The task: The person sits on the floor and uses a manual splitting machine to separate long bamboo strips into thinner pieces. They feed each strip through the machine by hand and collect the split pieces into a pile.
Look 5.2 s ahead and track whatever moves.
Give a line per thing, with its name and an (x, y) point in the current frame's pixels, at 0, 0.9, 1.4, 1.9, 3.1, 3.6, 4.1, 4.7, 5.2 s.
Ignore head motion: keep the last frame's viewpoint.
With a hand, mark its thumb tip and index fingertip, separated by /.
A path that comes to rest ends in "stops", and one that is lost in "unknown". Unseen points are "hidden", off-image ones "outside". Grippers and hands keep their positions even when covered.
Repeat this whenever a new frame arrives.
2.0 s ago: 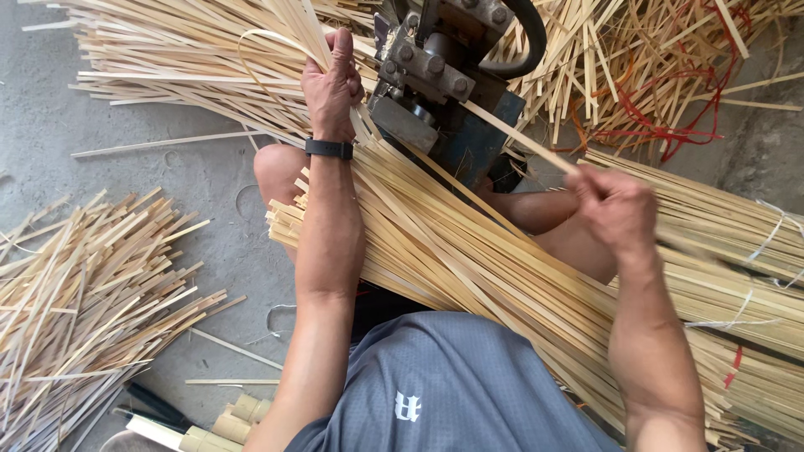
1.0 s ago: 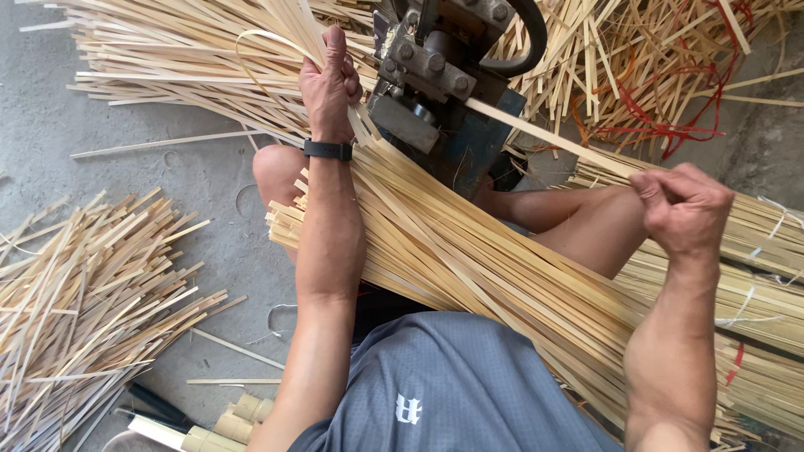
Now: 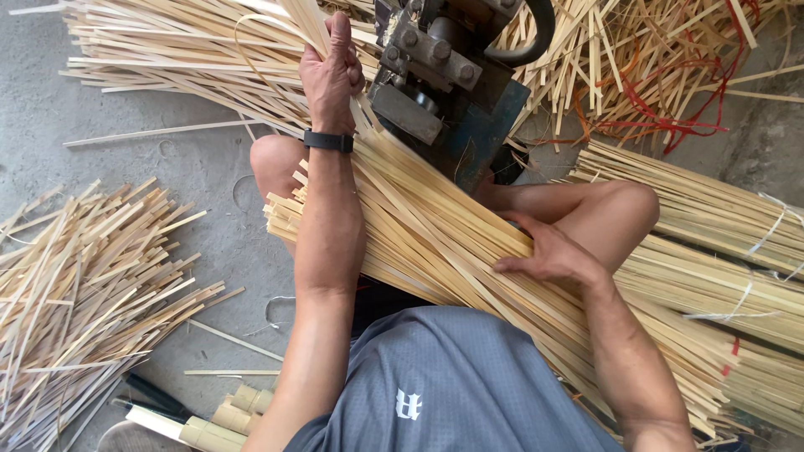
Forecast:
long flat bamboo strip: hidden hidden (638, 188) (552, 152) hidden hidden hidden hidden hidden
long flat bamboo strip: hidden hidden hidden hidden hidden (561, 215) (628, 224) (620, 227) (574, 157)
left hand: (336, 19)/(342, 28) (330, 19)/(335, 25) (336, 21)/(341, 28) (338, 22)/(345, 27) (343, 26)/(345, 32) (344, 26)/(347, 29) (341, 25)/(344, 30) (340, 22)/(344, 28) (351, 29)/(353, 26)
right hand: (490, 266)/(502, 213) (554, 212)/(557, 209) (647, 191)/(656, 195) (563, 157)/(562, 157) (560, 159)/(562, 156) (559, 215)/(563, 210) (630, 229)/(634, 224) (621, 232)/(621, 230) (581, 163)/(580, 164)

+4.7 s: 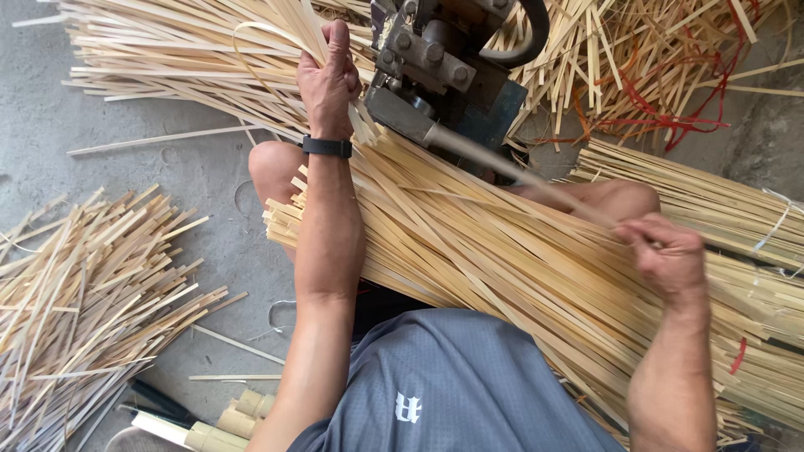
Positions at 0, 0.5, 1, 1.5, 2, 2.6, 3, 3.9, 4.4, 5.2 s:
long flat bamboo strip: (616, 226) (569, 157) (497, 102) hidden hidden hidden hidden hidden hidden hidden
long flat bamboo strip: hidden hidden (553, 221) (629, 193) (551, 152) hidden hidden hidden hidden hidden
long flat bamboo strip: hidden hidden hidden hidden hidden (556, 211) (620, 175) hidden hidden hidden
long flat bamboo strip: hidden hidden hidden hidden hidden hidden hidden (549, 206) (618, 168) (570, 155)
left hand: (335, 28)/(339, 34) (346, 35)/(347, 31) (345, 30)/(347, 28) (346, 33)/(348, 31) (346, 34)/(348, 32) (347, 31)/(349, 29) (349, 33)/(352, 29) stops
right hand: (617, 231)/(617, 228) (576, 163)/(576, 164) (555, 214)/(557, 207) (631, 191)/(630, 192) (555, 150)/(554, 156) (551, 209)/(552, 201) (603, 161)/(609, 168) (542, 202)/(542, 196) (609, 160)/(617, 166) (566, 158)/(576, 156)

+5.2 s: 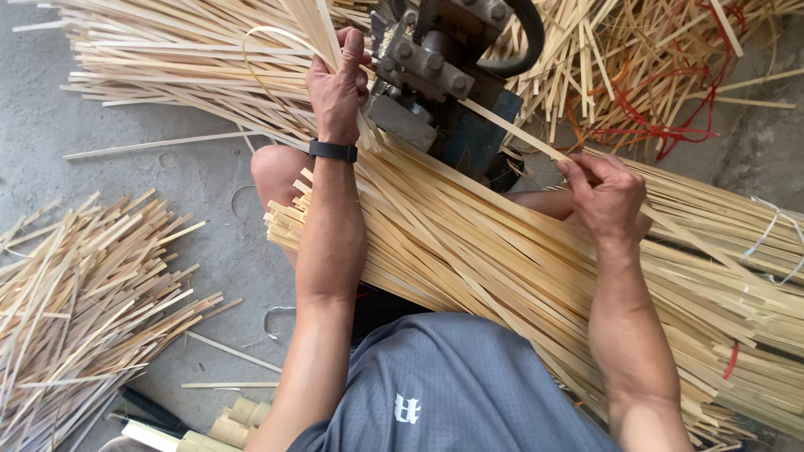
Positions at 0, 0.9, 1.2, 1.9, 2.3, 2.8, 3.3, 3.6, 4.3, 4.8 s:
bunch of thin split bamboo strips: (320, 38) (322, 40) (319, 38) (324, 36) (323, 30) (265, 40) (292, 35) (289, 34) (298, 34) (303, 35)
long flat bamboo strip: hidden (539, 215) (607, 214) (547, 159) (476, 109) hidden hidden hidden hidden hidden
long flat bamboo strip: hidden hidden hidden hidden (528, 212) (618, 181) (537, 154) (492, 109) hidden hidden
long flat bamboo strip: hidden hidden hidden hidden hidden hidden hidden hidden (625, 195) (600, 205)
left hand: (352, 39)/(355, 36) (352, 38)/(354, 37) (351, 38)/(353, 36) (356, 39)/(357, 34) (351, 27)/(357, 27) (281, 34)/(293, 21) (307, 31)/(324, 30) (302, 28)/(325, 30) (322, 29)/(341, 67) (330, 29)/(339, 32)
right hand: (562, 163)/(571, 162) (530, 211)/(532, 205) (605, 209)/(607, 209) (558, 164)/(559, 162) (516, 217)/(521, 203) (611, 174)/(616, 181) (547, 158)/(546, 161) (515, 218)/(522, 202) (617, 198)/(626, 193) (590, 203)/(597, 202)

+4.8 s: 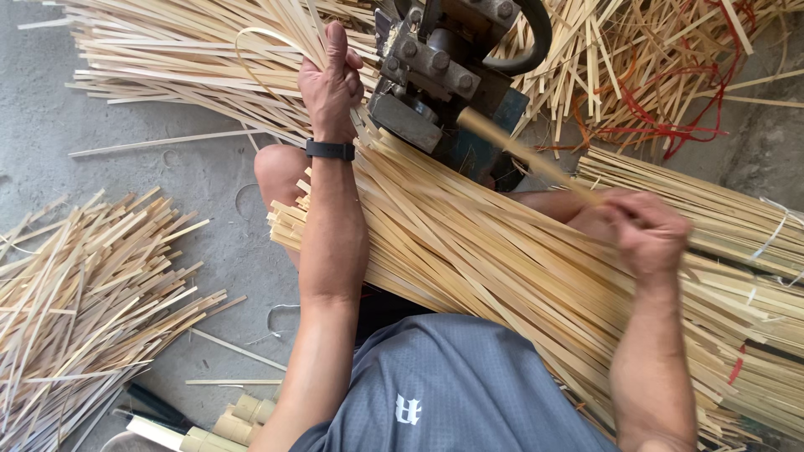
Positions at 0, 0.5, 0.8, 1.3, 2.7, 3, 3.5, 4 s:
long flat bamboo strip: (605, 206) (612, 179) (622, 184) (606, 191) hidden hidden hidden hidden
long flat bamboo strip: hidden hidden hidden hidden (538, 143) (503, 113) hidden hidden
long flat bamboo strip: hidden hidden hidden hidden hidden hidden (624, 197) (550, 157)
left hand: (333, 30)/(342, 32) (343, 32)/(348, 30) (343, 34)/(346, 28) (344, 33)/(347, 30) stops
right hand: (596, 205)/(603, 203) (565, 155)/(574, 154) (578, 165)/(592, 162) (562, 173)/(574, 166) (535, 137)/(533, 149) (514, 208)/(524, 186) (625, 195)/(622, 199) (554, 159)/(552, 162)

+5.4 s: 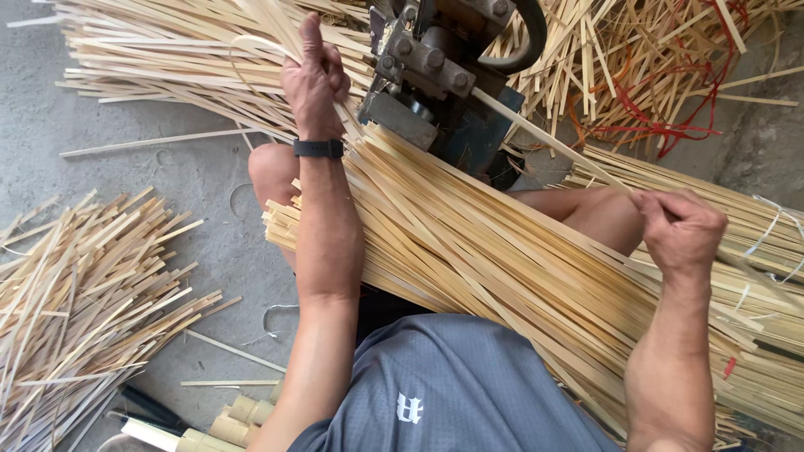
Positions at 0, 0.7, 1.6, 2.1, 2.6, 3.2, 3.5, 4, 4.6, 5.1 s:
bunch of thin split bamboo strips: (281, 31) (301, 37) stops
long flat bamboo strip: (631, 193) (535, 135) hidden hidden hidden hidden hidden hidden hidden hidden
long flat bamboo strip: hidden hidden (616, 184) (552, 171) hidden hidden hidden hidden hidden hidden
long flat bamboo strip: hidden hidden hidden hidden (535, 213) (596, 183) (547, 162) hidden hidden hidden
long flat bamboo strip: hidden hidden hidden hidden hidden hidden hidden hidden (539, 233) (599, 222)
left hand: (305, 25)/(328, 45) (328, 28)/(331, 20) (336, 30)/(337, 22) stops
right hand: (638, 192)/(639, 195) (561, 188)/(569, 177) (612, 176)/(618, 183) (562, 174)/(561, 176) (531, 213)/(532, 207) (580, 173)/(586, 175) (555, 164)/(555, 168) (536, 217)/(538, 209) (536, 233)/(542, 218) (606, 219)/(609, 219)

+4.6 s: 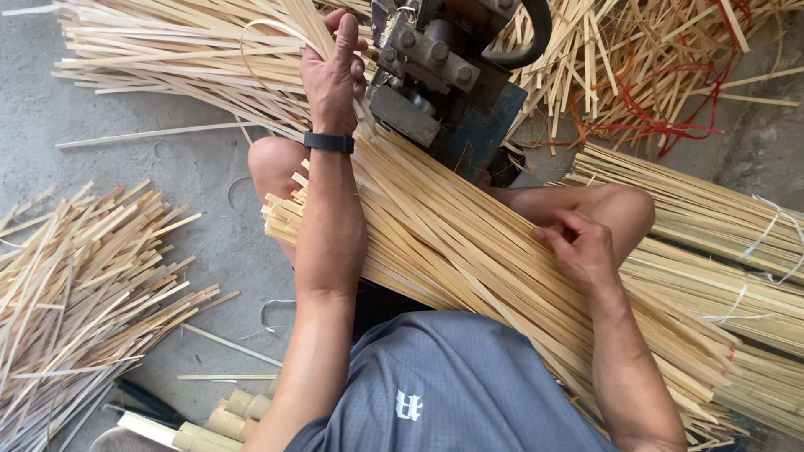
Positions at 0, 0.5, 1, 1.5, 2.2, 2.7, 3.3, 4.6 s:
bunch of thin split bamboo strips: (312, 29) (308, 27) (314, 27) (319, 20) (263, 33) (299, 23) (319, 21) (285, 24)
long flat bamboo strip: (543, 231) (603, 220) (613, 183) (516, 116) hidden hidden hidden hidden
long flat bamboo strip: hidden hidden hidden hidden (646, 197) (604, 181) hidden hidden
left hand: (345, 23)/(345, 15) (343, 23)/(341, 14) (349, 25)/(348, 15) (345, 12)/(365, 16) (274, 19)/(293, 9) (327, 21)/(329, 11) (338, 10)/(355, 16) (300, 16)/(322, 13)
right hand: (540, 230)/(546, 216) (610, 218)/(613, 217) (608, 172)/(605, 187) (549, 201)/(551, 180) (659, 196)/(657, 202) (565, 160)/(568, 160) (523, 219)/(526, 210) (523, 196)/(533, 183)

